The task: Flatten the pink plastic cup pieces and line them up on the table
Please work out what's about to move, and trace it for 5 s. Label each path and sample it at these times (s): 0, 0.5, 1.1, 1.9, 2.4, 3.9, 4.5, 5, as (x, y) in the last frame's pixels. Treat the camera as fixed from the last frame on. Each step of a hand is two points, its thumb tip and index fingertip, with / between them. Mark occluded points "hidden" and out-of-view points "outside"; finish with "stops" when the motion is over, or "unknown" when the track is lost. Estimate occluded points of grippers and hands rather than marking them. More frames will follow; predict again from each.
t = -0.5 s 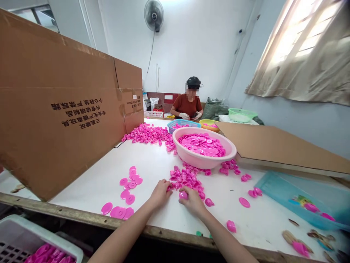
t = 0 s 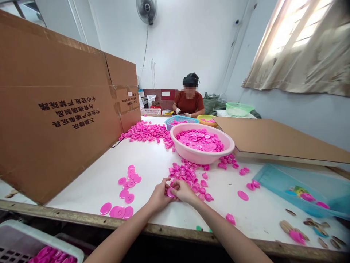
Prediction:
pink oval plastic disc: (171, 193) (173, 197) (178, 206) hidden hidden hidden hidden hidden
pink oval plastic disc: hidden hidden hidden hidden hidden (169, 190) (173, 198) hidden
left hand: (176, 198)/(173, 180) (171, 177)/(168, 177) (173, 185)/(174, 183) (117, 222)/(118, 235) unknown
right hand: (171, 190)/(171, 187) (171, 191)/(174, 189) (175, 200)/(175, 195) (114, 231)/(116, 227) (149, 192)/(143, 184) (168, 189)/(170, 187) (170, 196)/(169, 193) (148, 192)/(145, 192)

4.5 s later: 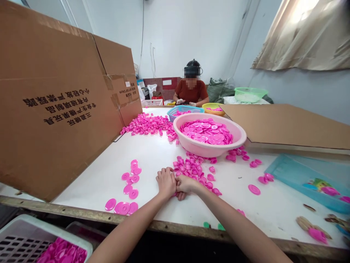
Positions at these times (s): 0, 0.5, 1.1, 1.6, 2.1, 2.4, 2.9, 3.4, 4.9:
pink oval plastic disc: hidden hidden (164, 189) (179, 184) (195, 180) (175, 185) (168, 184) (167, 188) hidden
small pink plastic cup: hidden hidden hidden (177, 170) (170, 181) (168, 186) hidden hidden hidden
left hand: (172, 173)/(172, 172) (156, 173)/(159, 181) (138, 186)/(137, 176) (178, 180)/(182, 176) (170, 182)/(174, 177) (169, 188)/(169, 175) (169, 188)/(165, 171) (165, 174)/(164, 169) (149, 186)/(150, 178)
right hand: (175, 192)/(174, 189) (151, 190)/(148, 189) (165, 194)/(162, 190) (188, 183)/(184, 183) (197, 175)/(194, 173) (176, 179)/(173, 178) (169, 180)/(169, 181) (169, 182)/(169, 183) (164, 208)/(161, 201)

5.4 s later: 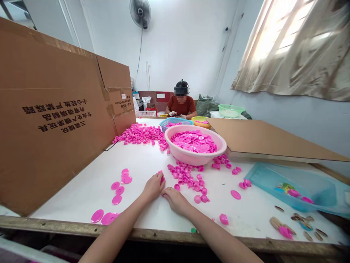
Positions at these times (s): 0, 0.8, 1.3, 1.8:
pink oval plastic disc: (161, 199) (170, 185) (166, 193) (168, 196)
small pink plastic cup: (162, 180) (165, 193) hidden hidden
left hand: (164, 181)/(164, 177) (166, 195)/(167, 192) (169, 196)/(166, 187) (166, 178)/(166, 174)
right hand: (165, 195)/(162, 197) (169, 184)/(169, 181) (166, 192)/(168, 189) (168, 193)/(168, 191)

